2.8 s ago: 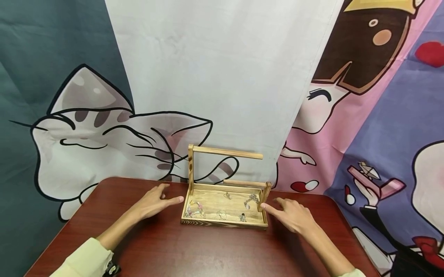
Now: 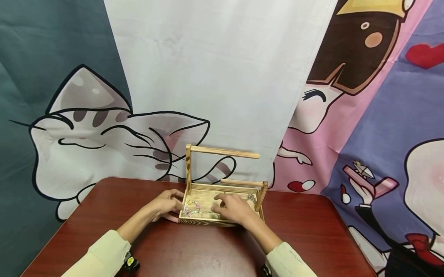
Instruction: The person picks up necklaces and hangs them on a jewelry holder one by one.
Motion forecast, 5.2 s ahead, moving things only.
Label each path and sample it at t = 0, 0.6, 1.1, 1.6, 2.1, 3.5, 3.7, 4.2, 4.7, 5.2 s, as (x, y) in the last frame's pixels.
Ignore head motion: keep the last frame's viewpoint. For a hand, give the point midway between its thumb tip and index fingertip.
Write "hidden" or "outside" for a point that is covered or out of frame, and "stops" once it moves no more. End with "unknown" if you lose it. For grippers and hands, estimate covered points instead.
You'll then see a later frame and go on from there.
pink and clear beaded necklace: (192, 209) (192, 209) (192, 209) (191, 210) (192, 210) (215, 199) (219, 193) (226, 183) (240, 171) (252, 158)
right hand: (212, 205) (198, 203) (190, 204) (190, 206) (196, 207) (218, 181) (222, 175) (231, 160) (244, 148) (259, 132)

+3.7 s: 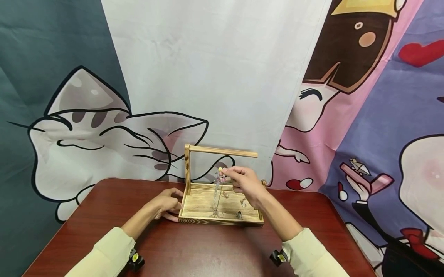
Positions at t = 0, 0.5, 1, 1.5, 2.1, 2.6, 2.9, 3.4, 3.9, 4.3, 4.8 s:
pink and clear beaded necklace: (218, 192) (225, 181) (238, 170) (250, 156) (261, 141) (266, 147) (260, 150) (254, 155) (244, 158) (235, 162) (223, 167)
right hand: (221, 174) (230, 159) (242, 147) (257, 131) (272, 111) (274, 119) (270, 124) (259, 131) (248, 136) (238, 141) (222, 146)

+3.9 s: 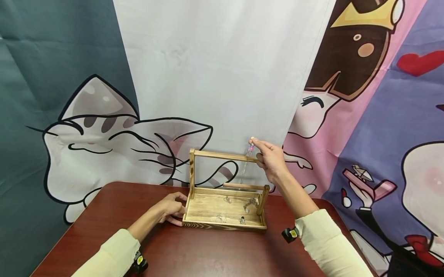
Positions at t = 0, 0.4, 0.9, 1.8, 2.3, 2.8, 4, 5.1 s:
pink and clear beaded necklace: (247, 162) (238, 166) (227, 171) (207, 175) (201, 174) stops
right hand: (251, 141) (241, 145) (226, 151) (203, 158) (200, 162) (206, 167) (214, 190) (223, 200)

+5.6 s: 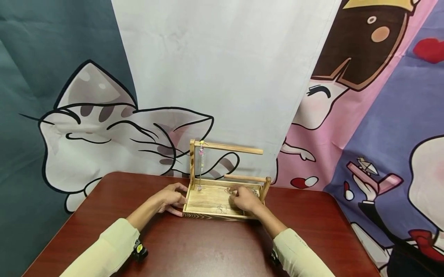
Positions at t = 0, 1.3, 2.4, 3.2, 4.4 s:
right hand: (229, 196) (228, 193) (223, 192) (225, 192) (228, 184)

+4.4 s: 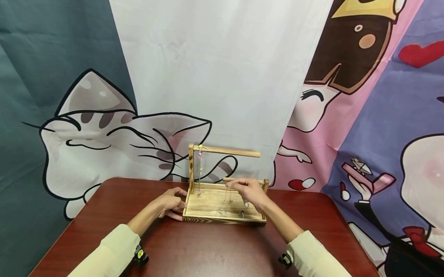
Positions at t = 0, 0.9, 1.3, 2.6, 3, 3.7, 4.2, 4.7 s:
thin chain pendant necklace: (228, 195) (232, 182) (232, 180) (247, 162) (251, 160) (256, 165) (256, 165) (252, 166)
right hand: (227, 186) (233, 169) (235, 165) (251, 142) (255, 141) (260, 146) (259, 147) (254, 147)

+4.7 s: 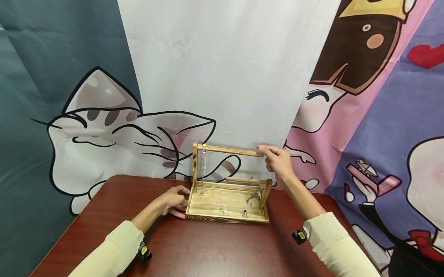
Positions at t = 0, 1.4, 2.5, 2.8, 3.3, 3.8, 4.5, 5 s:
thin chain pendant necklace: (255, 165) (230, 168) (212, 166) stops
right hand: (258, 147) (229, 152) (209, 156) (212, 158) (214, 164) (219, 170) (222, 179) (221, 193)

